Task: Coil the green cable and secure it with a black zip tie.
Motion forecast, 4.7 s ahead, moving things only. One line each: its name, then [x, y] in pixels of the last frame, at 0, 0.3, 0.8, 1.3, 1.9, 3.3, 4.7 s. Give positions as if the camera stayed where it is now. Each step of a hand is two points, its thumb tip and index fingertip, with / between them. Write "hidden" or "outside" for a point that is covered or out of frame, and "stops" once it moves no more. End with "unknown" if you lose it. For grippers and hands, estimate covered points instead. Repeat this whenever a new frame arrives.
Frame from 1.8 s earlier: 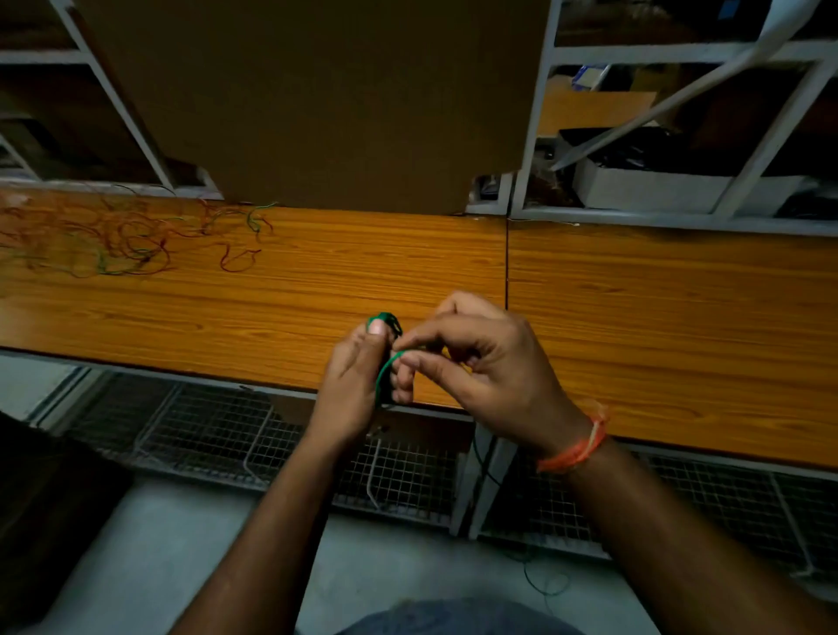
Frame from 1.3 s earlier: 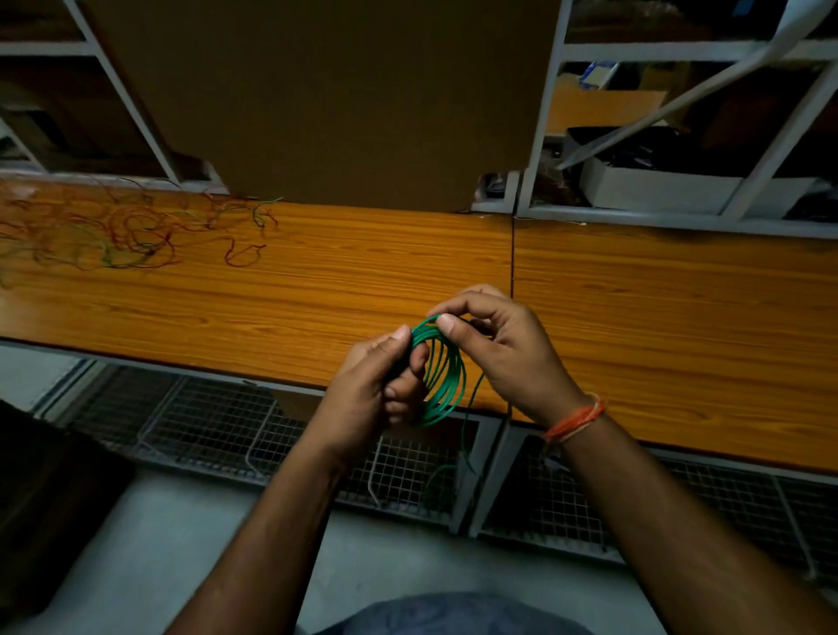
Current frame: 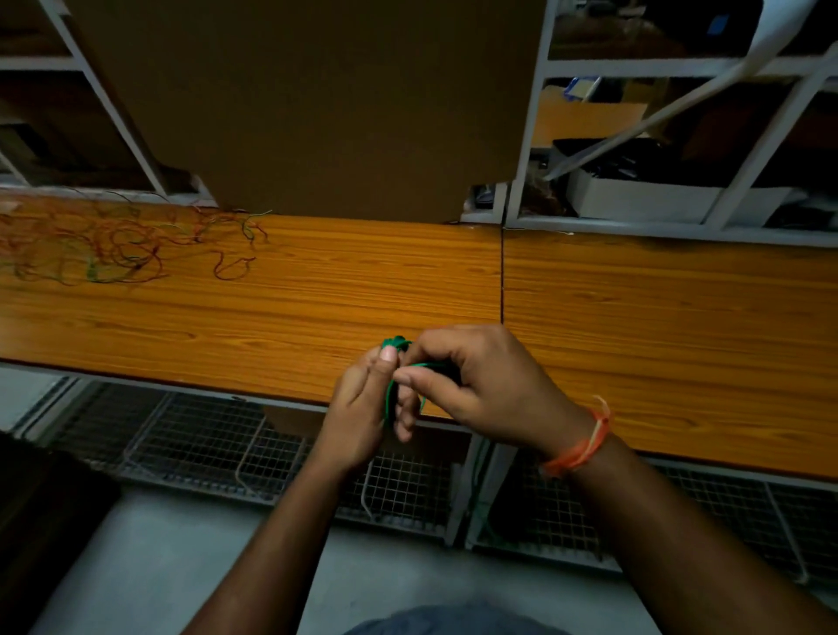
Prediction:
green cable: [399, 367] [414, 385] [428, 387] [358, 357] [384, 382] [406, 374] [429, 376]
left hand: [393, 347]/[409, 389] [388, 341]/[409, 376] [409, 333]/[424, 367] [314, 326]/[320, 338] [359, 341]/[394, 370] [372, 331]/[371, 352] [402, 332]/[414, 363]
right hand: [399, 365]/[405, 373] [431, 341]/[424, 324] [447, 321]/[451, 356] [477, 414]/[486, 419] [420, 400]/[415, 392] [465, 362]/[462, 382] [441, 329]/[421, 342]

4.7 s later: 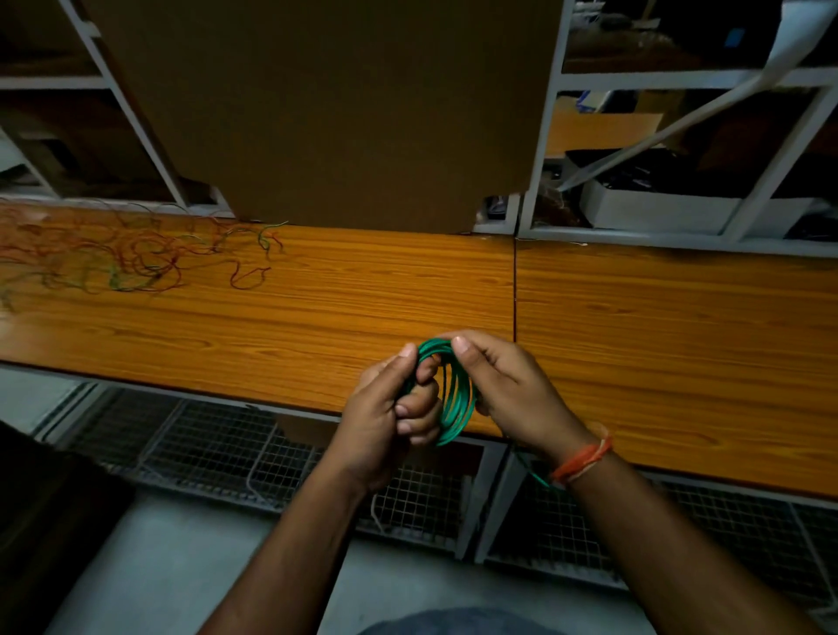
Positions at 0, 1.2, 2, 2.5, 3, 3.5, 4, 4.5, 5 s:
green cable: [443, 389] [340, 374] [420, 404] [431, 422] [418, 425] [399, 406] [430, 379] [613, 350] [728, 381]
left hand: [415, 345]/[427, 376] [289, 345]/[301, 358] [390, 366]/[407, 392] [417, 382]/[401, 415] [395, 384]/[382, 418] [375, 366]/[365, 398] [411, 334]/[403, 362] [605, 296]/[597, 313] [721, 346]/[717, 352]
right hand: [454, 341]/[434, 354] [525, 408]/[515, 405] [431, 367]/[424, 357] [462, 352]/[456, 348] [453, 374]/[448, 376] [430, 378]/[422, 381] [456, 349]/[463, 316] [639, 331]/[637, 310] [766, 367]/[743, 367]

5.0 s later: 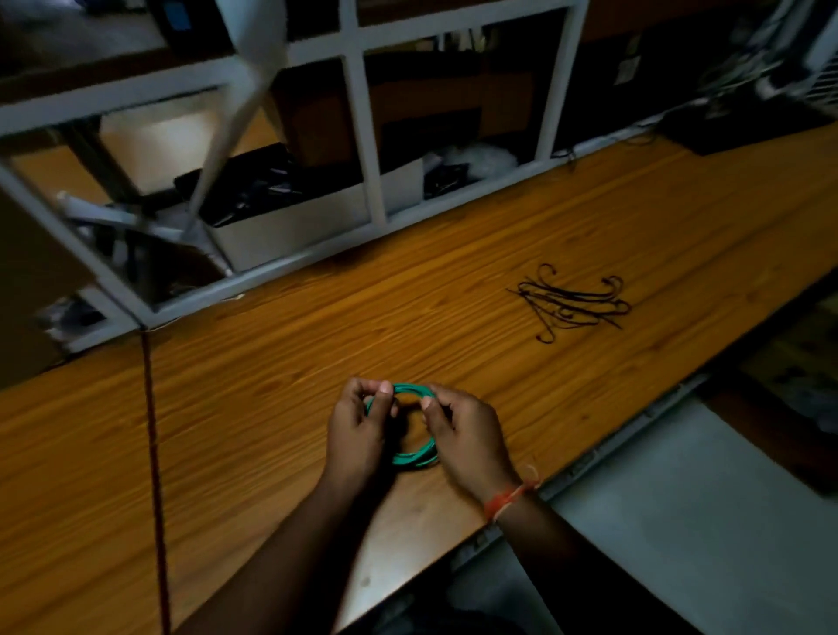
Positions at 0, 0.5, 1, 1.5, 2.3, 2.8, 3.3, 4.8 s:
green cable: [407, 426] [431, 410] [428, 409] [426, 409] [427, 407] [427, 407] [426, 407] [427, 417]
black zip tie: [540, 318] [540, 316] [464, 357] [455, 357] [470, 358] [457, 375] [457, 370] [411, 363]
left hand: [387, 385]/[386, 395] [412, 369]/[411, 376] [409, 368]/[408, 378] [405, 370]/[406, 378] [408, 366]/[409, 368] [409, 367]/[411, 376] [409, 366]/[411, 376] [414, 373]/[424, 364]
right hand: [426, 397]/[415, 396] [536, 346]/[547, 335] [466, 384]/[469, 372] [468, 360]/[469, 361] [456, 376]/[463, 349] [446, 382]/[448, 385] [454, 370]/[461, 377] [417, 389]/[413, 377]

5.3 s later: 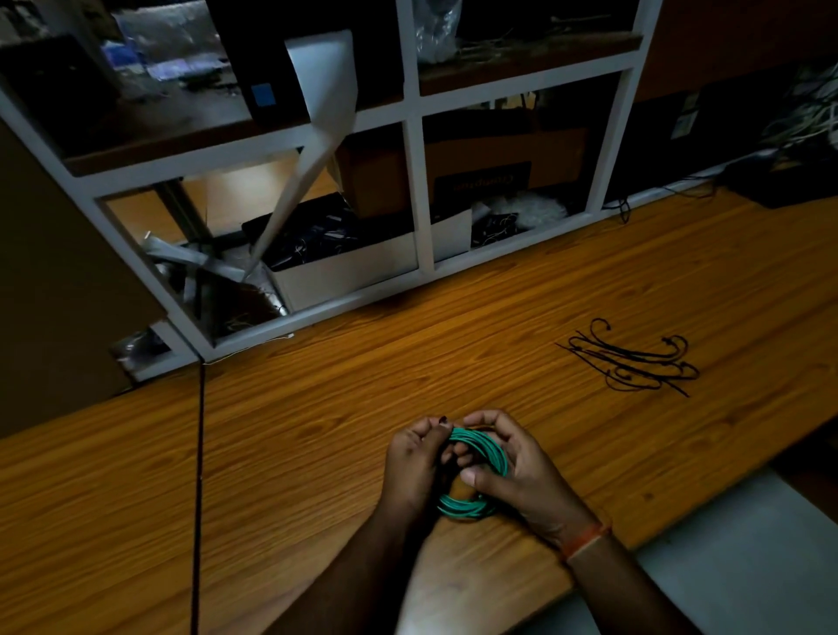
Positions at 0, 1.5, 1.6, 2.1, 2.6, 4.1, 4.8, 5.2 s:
green cable: [470, 474] [469, 480] [469, 479] [470, 486] [467, 495] stops
black zip tie: [445, 426] [454, 444] [457, 441] [483, 425] [461, 431] stops
left hand: [453, 426]/[455, 433] [461, 424]/[463, 452] [460, 423]/[470, 440] [465, 427]/[464, 460] [464, 431]/[462, 458] [469, 432]/[473, 459] stops
right hand: [462, 474]/[467, 427] [474, 472]/[464, 449] [476, 459]/[467, 444] [480, 434]/[490, 421] [469, 435]/[465, 428] [469, 433]/[466, 424] [473, 432]/[469, 424] [476, 433]/[468, 424]

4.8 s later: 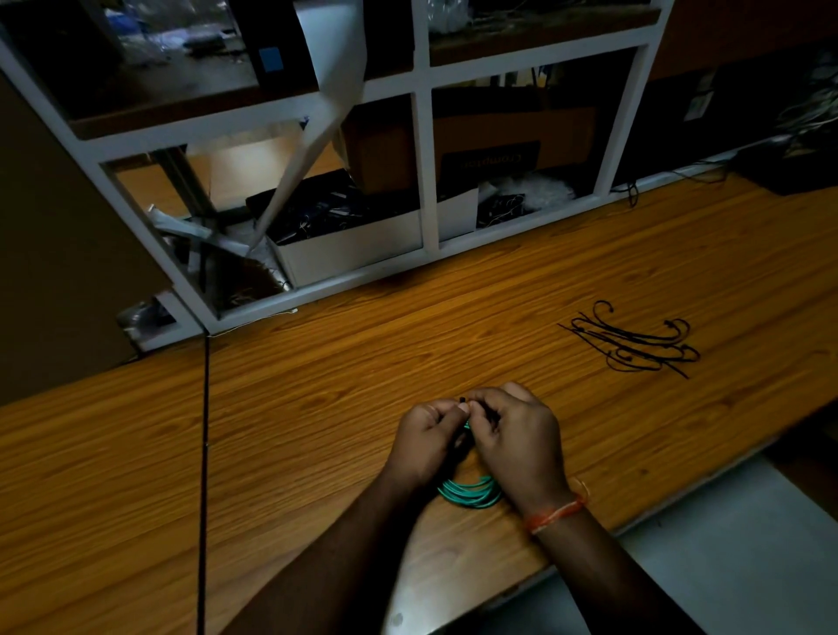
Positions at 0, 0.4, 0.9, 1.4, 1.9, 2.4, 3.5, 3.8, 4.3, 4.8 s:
black zip tie: [467, 403] [468, 404] [471, 406] [466, 404] [471, 409] [469, 406] [483, 395] [481, 389] [449, 379] [447, 378]
left hand: [470, 405]/[469, 430] [471, 406]/[467, 435] [470, 407]/[474, 433] [471, 409]/[486, 423] [473, 410]/[478, 435] [469, 409]/[474, 429] [478, 418]/[478, 429] [477, 420]/[478, 436] [456, 405]/[462, 420] [453, 404]/[461, 423]
right hand: [474, 406]/[470, 397] [477, 407]/[469, 398] [470, 407]/[465, 400] [471, 408]/[470, 409] [459, 391]/[462, 397] [461, 390]/[466, 397] [487, 362]/[490, 380] [490, 342]/[491, 358] [495, 441]/[503, 444] [508, 434]/[512, 438]

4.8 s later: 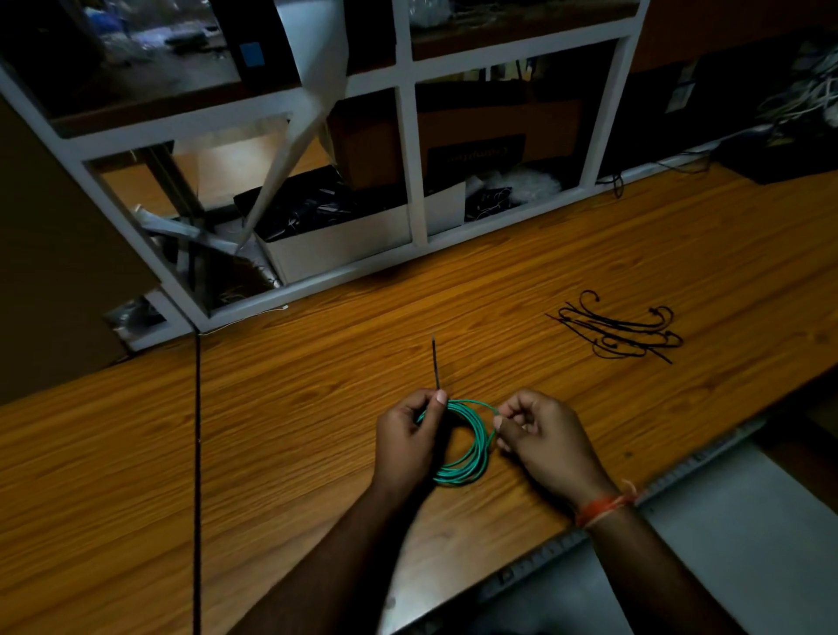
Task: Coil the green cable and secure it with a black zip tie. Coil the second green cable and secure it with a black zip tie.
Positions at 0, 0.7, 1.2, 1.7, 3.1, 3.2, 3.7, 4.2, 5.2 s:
green cable: [456, 443] [442, 431] [443, 427] [447, 416] [396, 300] [398, 299] [454, 278] hidden hidden
black zip tie: [436, 368] [409, 358] [401, 359] [411, 349] [345, 320] [346, 319] [408, 299] hidden hidden
left hand: [442, 393]/[451, 411] [424, 383]/[437, 399] [427, 393]/[433, 385] [432, 386]/[430, 368] [387, 326]/[383, 311] [382, 324]/[381, 305] [451, 312]/[446, 289] [160, 453]/[165, 436] outside
right hand: [497, 421]/[500, 424] [475, 419]/[482, 420] [464, 404]/[457, 377] [468, 390]/[461, 381] [394, 278]/[393, 267] [399, 294]/[400, 282] [467, 276]/[469, 267] [239, 414]/[226, 404] outside

